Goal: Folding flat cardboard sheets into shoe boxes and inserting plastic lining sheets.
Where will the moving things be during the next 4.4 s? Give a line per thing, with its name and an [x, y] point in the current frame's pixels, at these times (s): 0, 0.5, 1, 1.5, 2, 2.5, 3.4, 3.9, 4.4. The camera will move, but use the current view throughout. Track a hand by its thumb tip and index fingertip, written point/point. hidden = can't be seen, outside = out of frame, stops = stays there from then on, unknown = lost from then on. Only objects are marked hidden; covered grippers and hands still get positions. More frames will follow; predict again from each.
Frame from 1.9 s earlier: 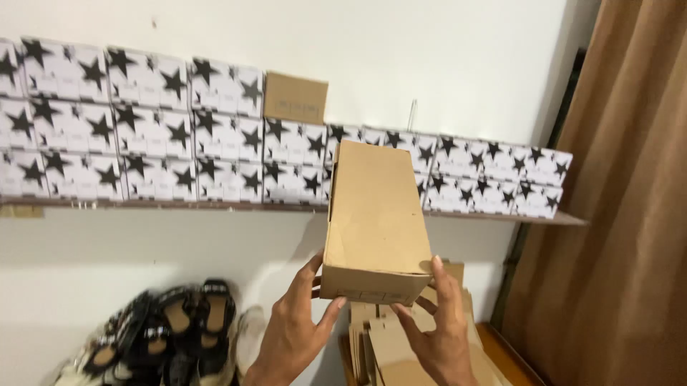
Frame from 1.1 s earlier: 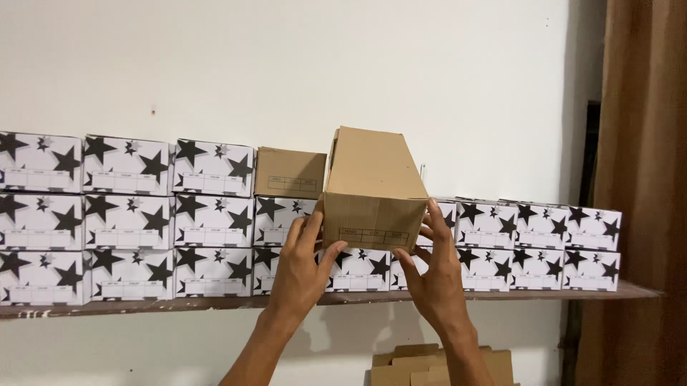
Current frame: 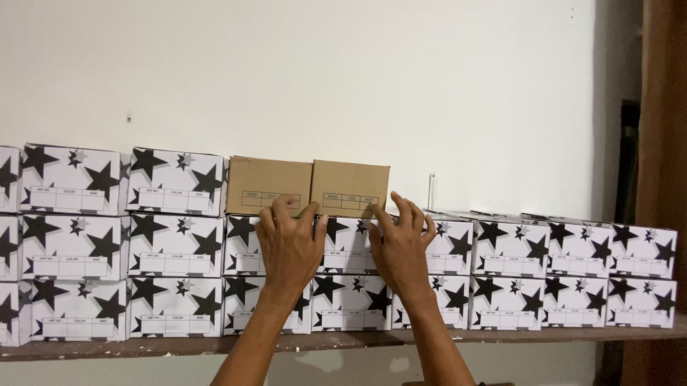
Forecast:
brown cardboard shoe box: [350, 190] [336, 211] hidden hidden hidden hidden hidden hidden hidden
left hand: [327, 223]/[313, 210] outside outside outside outside outside outside outside unknown
right hand: [371, 231]/[374, 208] outside/[381, 377] outside outside outside outside outside unknown

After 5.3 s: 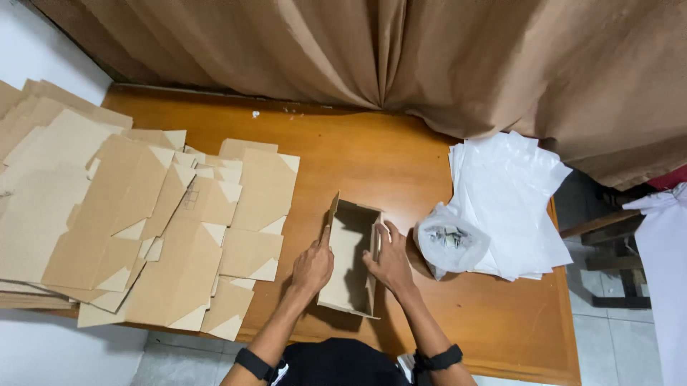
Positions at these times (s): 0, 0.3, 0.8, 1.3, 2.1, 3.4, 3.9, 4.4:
brown cardboard shoe box (foldable sheet): [352, 257] [358, 262] [362, 262] [366, 264] [356, 258] [346, 258] stops
left hand: [329, 251]/[325, 226] [340, 259]/[335, 229] [352, 309]/[335, 246] [355, 321]/[347, 251] [354, 272]/[339, 228] [341, 268]/[329, 233] stops
right hand: [369, 253]/[381, 228] [355, 252]/[377, 212] [352, 247]/[377, 219] [363, 241]/[381, 218] [364, 264]/[382, 238] [361, 290]/[352, 278] [354, 281]/[344, 277] [345, 289]/[348, 285]

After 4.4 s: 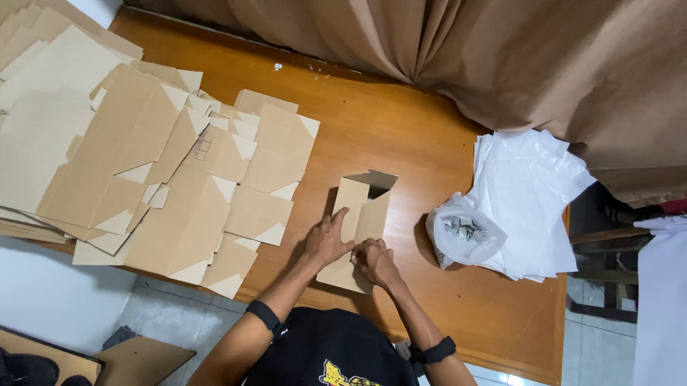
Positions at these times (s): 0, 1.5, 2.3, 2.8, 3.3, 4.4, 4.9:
brown cardboard shoe box (foldable sheet): [356, 234] [356, 236] [353, 239] [353, 241] [351, 235] [363, 211] [351, 228]
left hand: [353, 245]/[344, 208] [354, 244]/[343, 211] [351, 239]/[341, 210] [351, 241]/[341, 209] [351, 236]/[337, 208] [333, 214]/[306, 197] [323, 231]/[306, 214]
right hand: [354, 264]/[357, 260] [381, 192]/[386, 168] [375, 220]/[359, 207] [371, 227]/[378, 212] [357, 263]/[367, 255] [374, 250]/[406, 217] [373, 258]/[405, 227]

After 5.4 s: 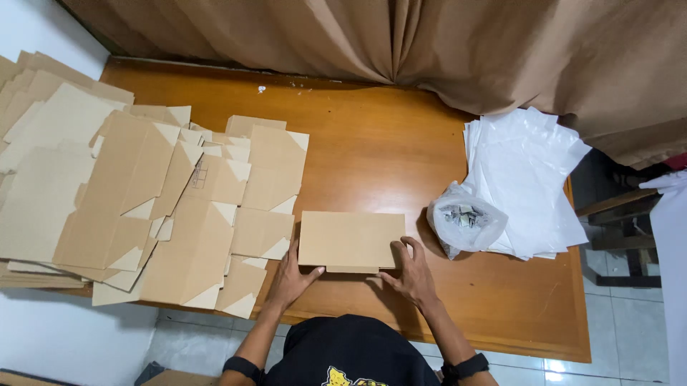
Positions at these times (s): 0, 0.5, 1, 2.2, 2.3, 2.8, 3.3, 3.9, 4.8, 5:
brown cardboard shoe box (foldable sheet): [351, 241] [347, 240] [353, 219] stops
white plastic lining sheet: [524, 182] [524, 182] [524, 182] [524, 182] [524, 182] [524, 182] [549, 204] [456, 278] [355, 258] [352, 265]
left hand: [323, 271]/[298, 237] [315, 264]/[293, 234] [313, 263]/[296, 237] [437, 294]/[437, 272] [464, 302]/[464, 279] [535, 292]/[525, 275] [542, 286]/[528, 268] [419, 265]/[415, 245] [304, 244]/[299, 236] [301, 249]/[296, 240]
right hand: [381, 273]/[395, 243] [383, 266]/[391, 246] [398, 241]/[419, 214] [466, 298]/[482, 284] [482, 299]/[497, 284] [539, 282]/[549, 268] [555, 267]/[551, 266] [439, 280]/[442, 261] [409, 256]/[426, 249] [411, 264]/[416, 265]

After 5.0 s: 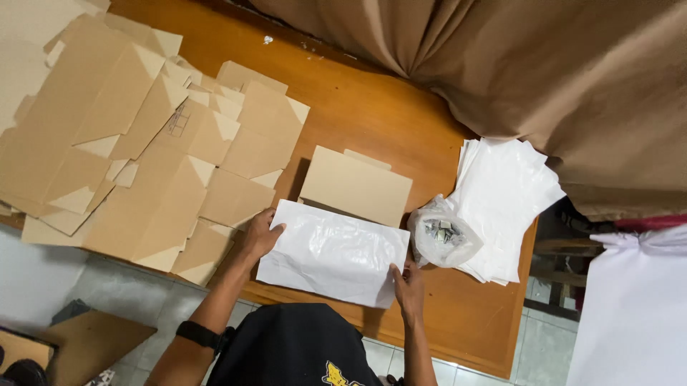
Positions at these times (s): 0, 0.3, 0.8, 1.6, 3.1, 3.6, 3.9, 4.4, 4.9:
brown cardboard shoe box (foldable sheet): [354, 195] [354, 195] [354, 195] [354, 195] [354, 195] [354, 195] [354, 195] [354, 195] [344, 218]
small silica gel packet: hidden hidden hidden hidden hidden hidden [438, 228] [372, 248] hidden
left hand: [284, 225]/[281, 215] [284, 213]/[281, 207] [290, 234]/[279, 213] [314, 254]/[325, 231] [376, 246]/[379, 235] [388, 255]/[389, 242] [389, 252]/[390, 239] [322, 229]/[319, 223] [297, 205]/[288, 189]
right hand: [392, 265]/[396, 266] [398, 261]/[399, 266] [399, 256]/[404, 260] [353, 261]/[359, 231] [444, 241]/[446, 237] [435, 226]/[438, 223] [435, 230]/[439, 229] [378, 252]/[378, 246] [395, 227]/[403, 217]

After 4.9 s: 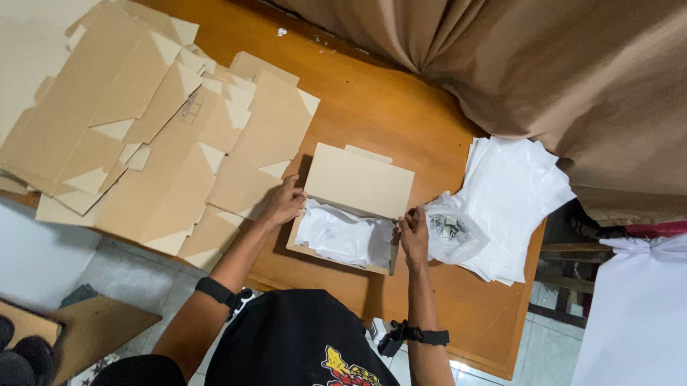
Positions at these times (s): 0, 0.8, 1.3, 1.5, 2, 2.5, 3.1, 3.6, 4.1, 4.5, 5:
brown cardboard shoe box (foldable sheet): [351, 209] [349, 237] [349, 238] [351, 236] [352, 237] [349, 226] [359, 217] [363, 222] [307, 250] [158, 370] hidden
left hand: [304, 196]/[296, 179] [322, 264]/[324, 210] [311, 267]/[323, 223] [319, 265]/[324, 221] [317, 270]/[325, 224] [312, 225]/[298, 200] [342, 269]/[317, 203] [341, 274]/[326, 219] [293, 320]/[264, 282] outside unknown
right hand: [402, 220]/[411, 210] [358, 281]/[387, 234] [357, 278]/[370, 246] [359, 273]/[373, 245] [364, 277]/[370, 247] [381, 261]/[399, 237] [374, 269]/[398, 234] [366, 276]/[394, 237] [341, 304]/[361, 269] [276, 369]/[275, 347] unknown

